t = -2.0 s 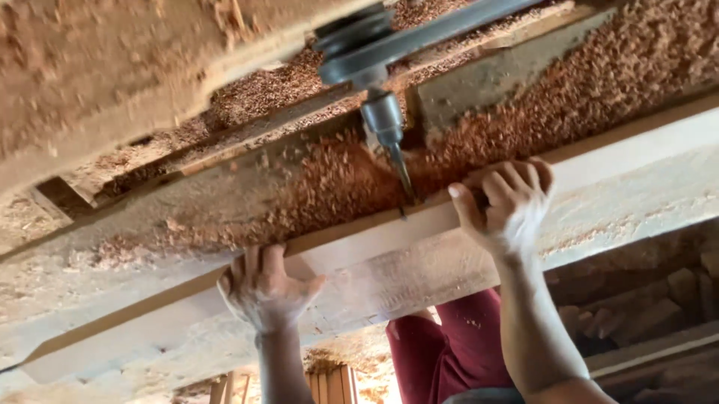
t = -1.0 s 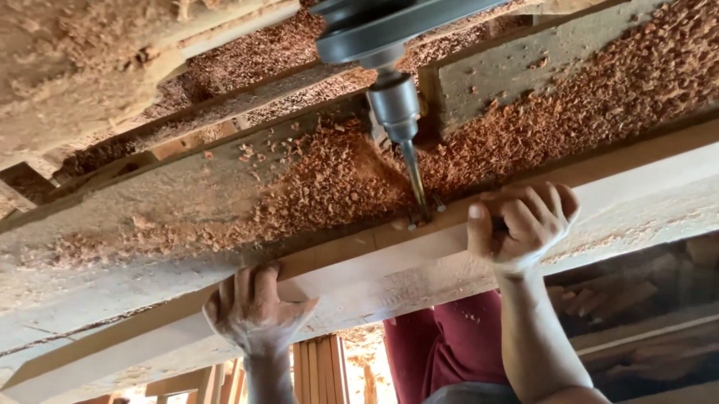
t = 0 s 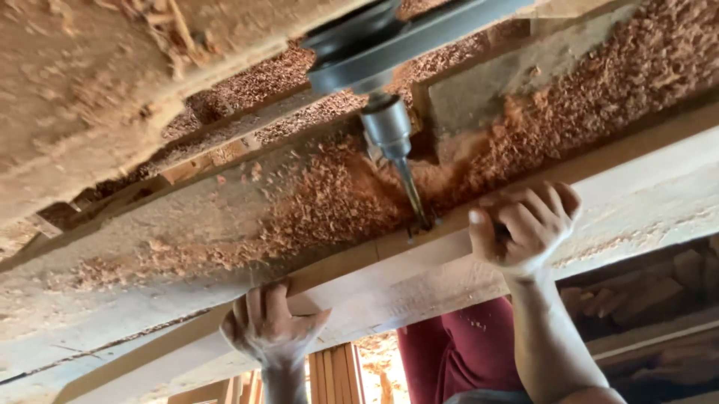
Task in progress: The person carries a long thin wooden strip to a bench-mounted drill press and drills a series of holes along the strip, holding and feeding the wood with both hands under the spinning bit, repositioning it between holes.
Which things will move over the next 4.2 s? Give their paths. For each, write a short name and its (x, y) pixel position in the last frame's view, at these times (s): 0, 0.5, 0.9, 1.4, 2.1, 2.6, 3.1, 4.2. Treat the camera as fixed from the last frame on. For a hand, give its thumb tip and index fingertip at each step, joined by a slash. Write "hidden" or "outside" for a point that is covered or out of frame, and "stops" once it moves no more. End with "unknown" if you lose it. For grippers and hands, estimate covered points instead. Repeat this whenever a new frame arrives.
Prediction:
long pale wooden strip: (392, 260) (388, 258) (390, 249) (400, 268) (415, 291) (409, 272) (403, 263) (384, 258)
left hand: (328, 300)/(284, 294) (321, 294)/(280, 285) (313, 291)/(271, 283) (313, 296)/(296, 291) (420, 323)/(387, 301) (326, 316)/(286, 292) (323, 306)/(280, 288) (323, 294)/(271, 276)
right hand: (478, 204)/(486, 220) (485, 201)/(491, 221) (486, 193)/(483, 212) (472, 208)/(495, 226) (502, 233)/(506, 242) (476, 233)/(478, 240) (474, 222)/(477, 234) (472, 242)/(471, 216)

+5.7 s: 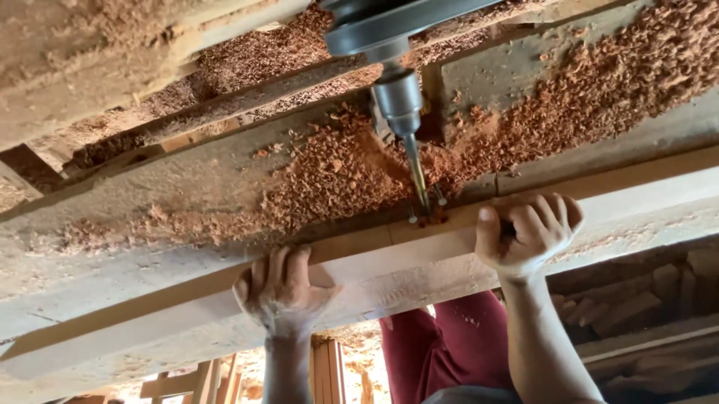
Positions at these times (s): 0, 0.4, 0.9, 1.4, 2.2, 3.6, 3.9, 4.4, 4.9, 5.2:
long pale wooden strip: (399, 247) (399, 239) (406, 230) (401, 237) (395, 232) (406, 240) (405, 237) (399, 234) (397, 228) (391, 234)
left hand: (345, 267)/(301, 253) (353, 267)/(305, 253) (346, 257)/(299, 248) (350, 266)/(302, 261) (335, 258)/(286, 257) (364, 258)/(316, 253) (361, 252)/(314, 255) (341, 243)/(315, 251) (353, 233)/(311, 251) (302, 243)/(318, 246)
right hand: (493, 204)/(497, 224) (493, 193)/(494, 203) (496, 170)/(500, 192) (495, 181)/(496, 204) (482, 179)/(487, 202) (492, 203)/(487, 216) (492, 224)/(482, 208) (482, 228)/(482, 204) (483, 211)/(482, 189) (465, 178)/(478, 183)

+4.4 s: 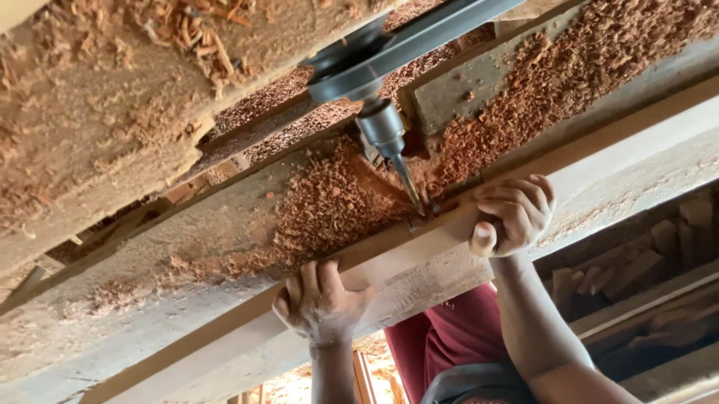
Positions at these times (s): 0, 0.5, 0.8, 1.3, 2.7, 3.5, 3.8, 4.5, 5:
long pale wooden strip: (407, 245) (405, 240) (400, 246) (409, 264) (401, 245) (409, 249) (410, 249) (407, 247) (406, 244)
left hand: (355, 261)/(332, 273) (364, 251)/(328, 273) (323, 270)/(336, 269) (339, 285)/(339, 286) (374, 279)/(329, 282) (371, 276)/(331, 274) (372, 278)/(332, 274) (369, 280)/(332, 279) (360, 268)/(329, 269)
right hand: (481, 228)/(478, 205) (479, 213)/(474, 192) (458, 184)/(470, 185) (461, 211)/(472, 224) (464, 194)/(462, 202) (475, 200)/(473, 210) (476, 201)/(472, 208) (474, 205)/(470, 207) (464, 213)/(468, 207)

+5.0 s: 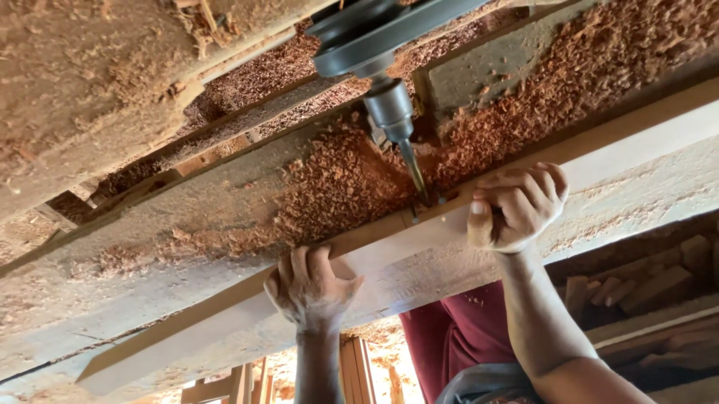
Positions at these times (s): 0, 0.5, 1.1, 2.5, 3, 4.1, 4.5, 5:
long pale wooden strip: (407, 233) (397, 231) (415, 231) (412, 228) (422, 279) (427, 236) (426, 230) (424, 230)
left hand: (357, 254)/(326, 253) (324, 243)/(316, 244) (353, 243)/(330, 252) (309, 253)/(313, 251) (347, 311)/(307, 299) (326, 284)/(273, 282) (321, 277)/(270, 278) (319, 275)/(269, 277)
right hand: (470, 205)/(476, 200) (472, 194)/(481, 196) (494, 189)/(492, 195) (487, 178)/(506, 192) (426, 285)/(418, 265) (501, 230)/(481, 209) (507, 209)/(489, 206) (497, 216)/(488, 205)

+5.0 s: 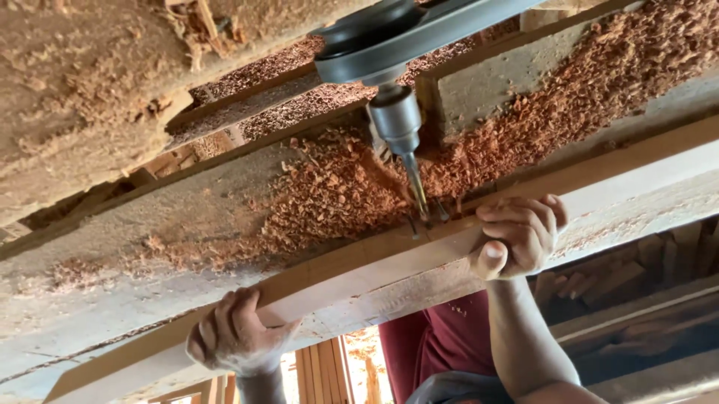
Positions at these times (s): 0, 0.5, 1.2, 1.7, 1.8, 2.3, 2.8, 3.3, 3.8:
long pale wooden strip: (417, 251) (409, 247) (422, 237) (424, 269) (425, 268) (419, 253) (417, 255) (421, 252) (424, 251)
left hand: (303, 293)/(250, 295) (299, 287)/(243, 289) (343, 255)/(337, 244) (359, 282)/(354, 273) (385, 275)/(346, 268) (368, 258)/(341, 258) (367, 261)/(341, 261) (361, 266)/(342, 265) (390, 272)/(336, 266)
right hand: (498, 248)/(485, 231) (498, 240)/(482, 221) (504, 185)/(517, 176) (494, 231)/(508, 234) (508, 230)/(521, 248) (502, 211)/(509, 223) (508, 212)/(510, 221) (493, 224)/(499, 209) (509, 221)/(501, 209)

